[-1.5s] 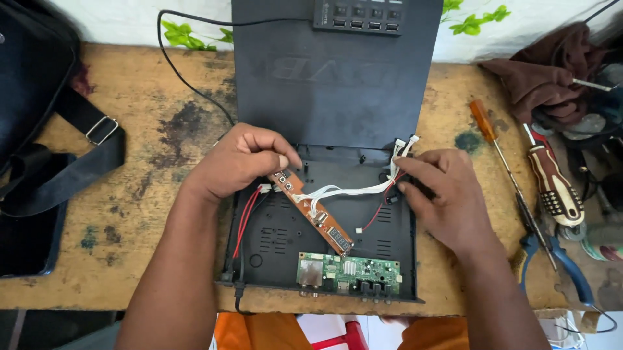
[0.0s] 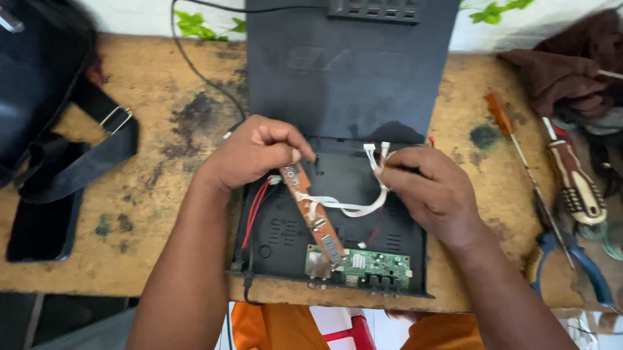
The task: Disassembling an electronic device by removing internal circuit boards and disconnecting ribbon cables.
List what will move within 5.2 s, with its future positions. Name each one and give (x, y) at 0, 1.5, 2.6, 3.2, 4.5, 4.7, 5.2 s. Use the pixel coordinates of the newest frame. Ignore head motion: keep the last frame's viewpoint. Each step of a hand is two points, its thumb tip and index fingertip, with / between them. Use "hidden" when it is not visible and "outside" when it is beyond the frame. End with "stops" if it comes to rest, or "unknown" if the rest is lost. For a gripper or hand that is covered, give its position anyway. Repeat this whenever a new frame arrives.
long orange circuit board with ribbon cables: (311, 211) (337, 201) (350, 195) (350, 209) (354, 209) (355, 210) (349, 216)
left hand: (298, 157)/(313, 153) (310, 153)/(311, 153) (292, 176)/(313, 173) (296, 196)/(308, 187) (300, 199)/(315, 194) (301, 203)/(317, 193) (303, 220)/(321, 199)
right hand: (390, 176)/(381, 178) (372, 255)/(375, 228) (415, 215)/(402, 199) (414, 227)/(401, 214) (418, 221)/(411, 208) (421, 227)/(415, 212) (399, 232)/(404, 229)

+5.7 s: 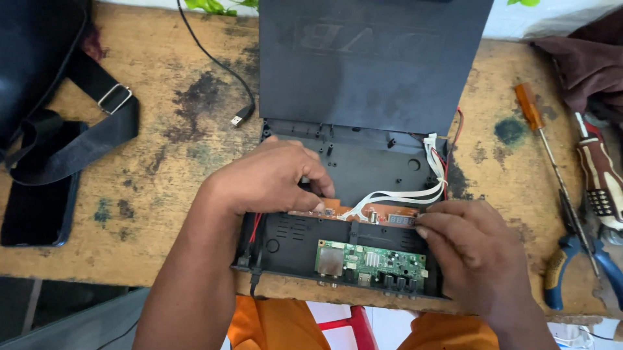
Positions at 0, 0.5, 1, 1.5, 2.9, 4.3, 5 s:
long orange circuit board with ribbon cables: (356, 214) (357, 213) (357, 210) (356, 212) (348, 192) (350, 187) (354, 186)
left hand: (318, 208)/(327, 201) (321, 211)/(328, 202) (322, 208)/(326, 201) (319, 203)/(330, 196) (330, 190)/(340, 173) (333, 181)/(339, 177) (333, 182)/(342, 178)
right hand: (423, 231)/(419, 221) (433, 228)/(425, 209) (428, 219)/(422, 209) (452, 231)/(452, 217) (370, 186)/(344, 186) (367, 179)/(345, 179) (371, 180)/(350, 176)

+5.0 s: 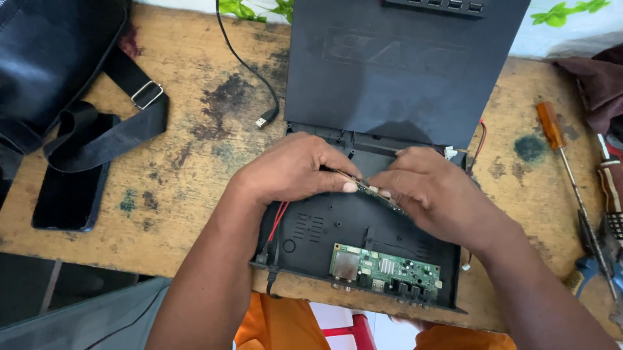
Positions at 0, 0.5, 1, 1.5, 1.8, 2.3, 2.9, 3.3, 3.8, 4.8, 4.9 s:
long orange circuit board with ribbon cables: (375, 192) (381, 199) (381, 199) (385, 200) (381, 204) (380, 209) (378, 208) (380, 206) (378, 204) (386, 184) (386, 184)
left hand: (354, 186)/(362, 183) (353, 190)/(364, 178) (353, 189)/(364, 177) (352, 190)/(366, 178) (351, 190)/(366, 178) (350, 197)/(364, 183) (348, 197)/(362, 184) (350, 194)/(362, 182) (350, 192)/(363, 181) (355, 179)/(367, 165) (355, 179)/(366, 166)
right hand: (392, 187)/(371, 182) (398, 185)/(381, 176) (401, 189)/(399, 199) (395, 192)/(389, 177) (427, 197)/(413, 187) (415, 181)/(418, 182) (429, 180)/(430, 173) (507, 158)/(499, 150) (492, 179)/(480, 168) (522, 207)/(519, 183) (565, 239)/(561, 217)

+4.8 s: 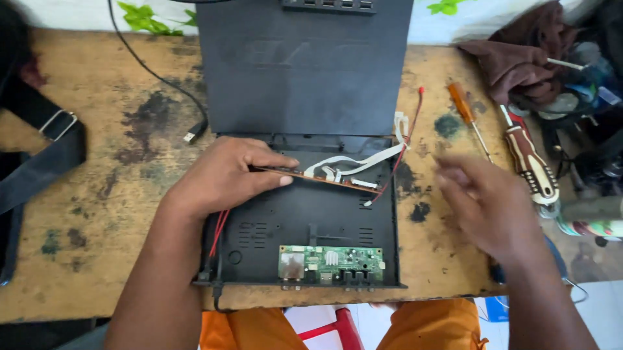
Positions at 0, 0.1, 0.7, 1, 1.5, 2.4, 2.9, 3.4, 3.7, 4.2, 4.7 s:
long screwdriver with orange handle: (488, 156) (488, 156) (488, 156) (491, 157) (528, 213) (515, 233) (512, 294) (545, 294) (571, 338) outside outside
black device chassis with green mainboard: (303, 214) (303, 214) (303, 214) (303, 214) (303, 214) (303, 214) (307, 214) (317, 227) (322, 220) (326, 212) (328, 217)
left hand: (288, 178)/(299, 163) (288, 179)/(299, 164) (289, 179)/(298, 163) (289, 180)/(298, 163) (289, 185)/(299, 164) (271, 185)/(275, 161) (340, 293)/(338, 279) (357, 284)/(350, 269) (373, 268)/(366, 249) (377, 248)/(371, 244) (367, 261)/(369, 251)
right hand: (442, 180)/(438, 158) (483, 202)/(480, 183) (502, 204)/(520, 192) (512, 197)/(513, 203) (497, 247)/(488, 227) (428, 262)/(430, 254) (429, 272)/(432, 270) (459, 255)/(456, 253) (488, 273)/(477, 256) (510, 301)/(493, 276) (503, 281)/(485, 260)

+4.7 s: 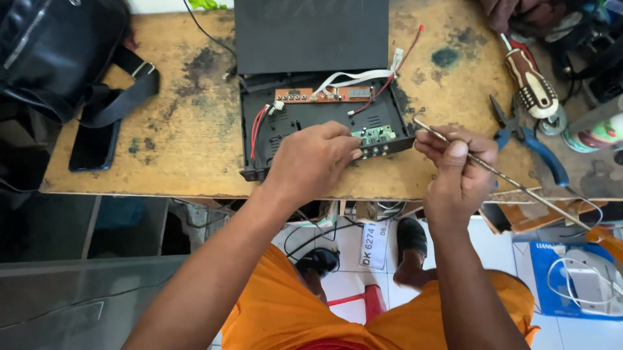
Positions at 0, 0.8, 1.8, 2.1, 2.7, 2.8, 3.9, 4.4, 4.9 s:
long screwdriver with orange handle: (526, 190) (533, 171) (503, 71) (489, 64) (453, 36) (451, 35) (433, 59) (432, 59) (431, 73)
black device chassis with green mainboard: (325, 122) (323, 127) (323, 128) (320, 128) (324, 131) (325, 132) (330, 137) stops
left hand: (354, 153)/(358, 147) (391, 156)/(383, 145) (261, 120)/(261, 110) (249, 111)/(233, 91) (242, 114)/(252, 102) (243, 115)/(251, 104) (245, 111)/(246, 98) (317, 173)/(307, 163) (320, 166)/(306, 172)
right hand: (463, 146)/(454, 139) (458, 136)/(444, 136) (419, 102)/(411, 119) (410, 100)/(406, 117) (394, 89)/(388, 110) (393, 89)/(386, 110) (394, 91)/(388, 113) stops

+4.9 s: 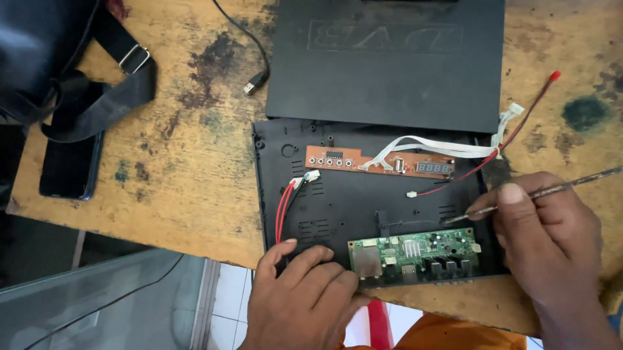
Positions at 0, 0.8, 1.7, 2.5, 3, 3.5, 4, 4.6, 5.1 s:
long screwdriver with orange handle: (579, 181) (576, 177) (585, 173) (609, 165) outside outside outside outside outside
black DVB cover with attached USB hub: (386, 37) (386, 37) (386, 37) (386, 37) (386, 37) (384, 35) (375, 32) (381, 27) outside
left hand: (372, 286)/(350, 286) (381, 287)/(358, 278) (387, 265)/(376, 288) (373, 255)/(354, 250) (262, 162)/(250, 129) (261, 158)/(250, 129) (259, 139)/(246, 119) (277, 71)/(278, 58) (259, 62)/(241, 19)
right hand: (506, 185)/(486, 207) (501, 187)/(481, 208) (502, 189)/(483, 206) (503, 188)/(484, 207) (580, 165)/(538, 182) (490, 36)/(513, 57) (479, 38)/(489, 49) (487, 44)/(492, 43) (505, 12)/outside

